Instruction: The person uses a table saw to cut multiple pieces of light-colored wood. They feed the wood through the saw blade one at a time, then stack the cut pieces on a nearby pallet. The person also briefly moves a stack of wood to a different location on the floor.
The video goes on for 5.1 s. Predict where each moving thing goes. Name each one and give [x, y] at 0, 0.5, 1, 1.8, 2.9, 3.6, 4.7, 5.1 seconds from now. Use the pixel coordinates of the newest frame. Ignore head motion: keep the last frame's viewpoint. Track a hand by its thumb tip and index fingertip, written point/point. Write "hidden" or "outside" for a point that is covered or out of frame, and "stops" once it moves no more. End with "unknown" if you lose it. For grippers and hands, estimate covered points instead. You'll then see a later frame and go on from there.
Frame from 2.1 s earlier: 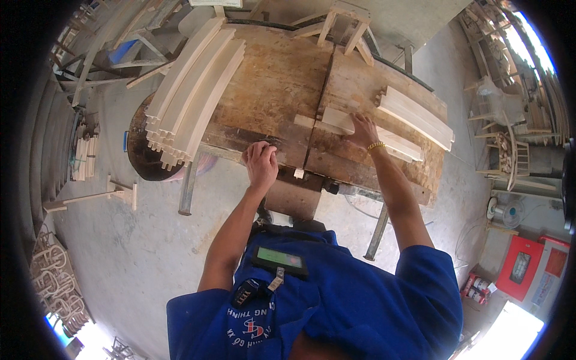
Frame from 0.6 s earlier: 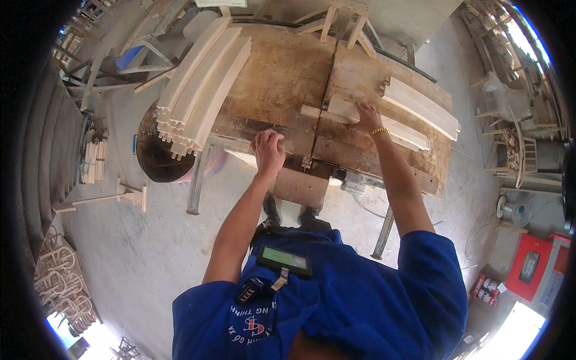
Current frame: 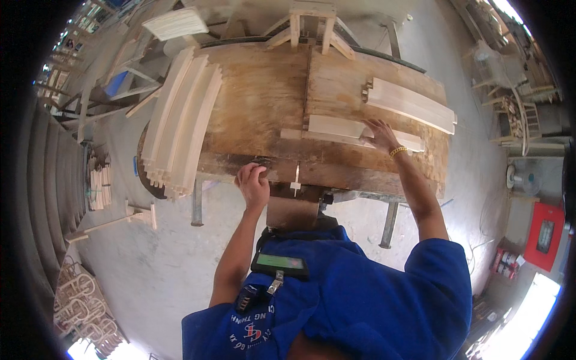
curved light wooden slat: [364, 131] [415, 102] [408, 110] stops
curved light wooden slat: hidden hidden [191, 124] [251, 114] [368, 134] [365, 133] [368, 130] [368, 129]
plywood sliding saw table: [301, 117] [332, 99] [288, 107] [288, 107] [300, 112] [297, 113] stops
left hand: [260, 178]/[263, 169] [260, 182]/[263, 172] [208, 167]/[197, 160] [204, 169]/[187, 151] [275, 175]/[268, 165] [274, 175]/[268, 167] [274, 170]/[268, 163] [273, 169]/[268, 162]
right hand: [358, 141]/[361, 117] [412, 113]/[411, 98] [400, 108]/[403, 88] [325, 175]/[326, 136] [341, 137]/[341, 116] [337, 137]/[338, 116] [334, 140]/[339, 113] [333, 140]/[338, 111]

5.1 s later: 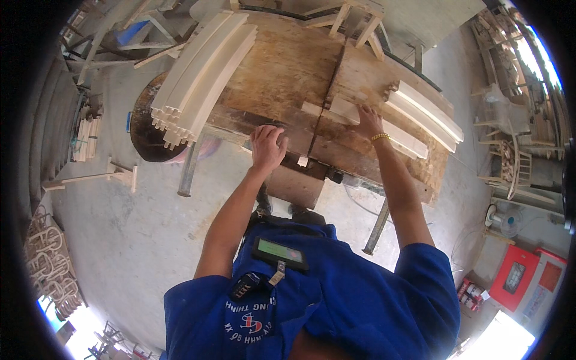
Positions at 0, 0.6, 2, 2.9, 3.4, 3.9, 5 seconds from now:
left hand: [286, 139]/[282, 130] [285, 138]/[283, 129] [276, 150]/[281, 138] [276, 148]/[282, 137] [275, 149]/[281, 138] [276, 144]/[281, 136] [276, 140]/[282, 134]
right hand: [346, 127]/[357, 102] [348, 128]/[358, 102] [365, 116]/[365, 113] [354, 125]/[355, 107] [353, 127]/[355, 107] [345, 128]/[356, 105] [344, 124]/[356, 101]

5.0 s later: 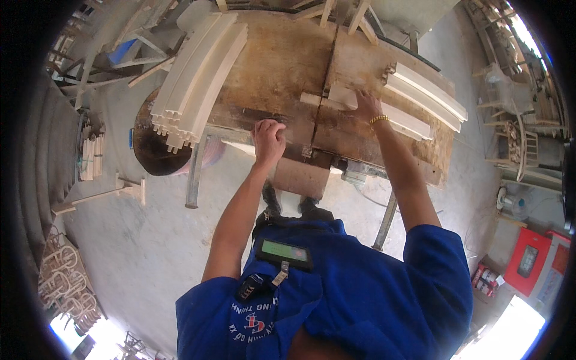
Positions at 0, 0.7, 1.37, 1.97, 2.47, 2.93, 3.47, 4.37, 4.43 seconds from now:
curved light wooden slat: [381, 111] [383, 113] [429, 99] stops
curved light wooden slat: hidden hidden [207, 63] [195, 65] [192, 82] [217, 127] [379, 112] stops
left hand: [278, 133]/[282, 126] [271, 142]/[276, 134] [236, 112]/[232, 99] [191, 113]/[164, 110] [189, 149]/[172, 144] [125, 218]/[127, 199] [241, 128]/[238, 128] [274, 130]/[268, 127] [274, 130]/[269, 127]
right hand: [344, 111]/[354, 86] [373, 119]/[374, 104] [414, 112]/[418, 94] [341, 151]/[341, 135] [301, 139]/[297, 118] [211, 152]/[193, 124] [376, 110]/[377, 99] [349, 109]/[350, 91] [349, 110]/[350, 91]

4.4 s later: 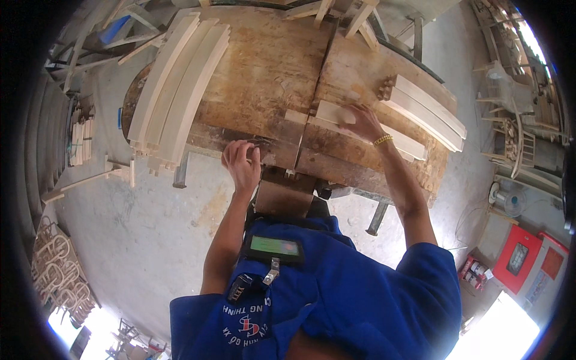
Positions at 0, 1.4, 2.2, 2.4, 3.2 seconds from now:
plywood sliding saw table: [311, 96] [310, 100] [311, 98] [310, 98] [333, 97]
right hand: [340, 125]/[343, 104] [335, 129]/[344, 100] [335, 126]/[343, 96] [334, 125]/[343, 95] [362, 137]/[370, 116]

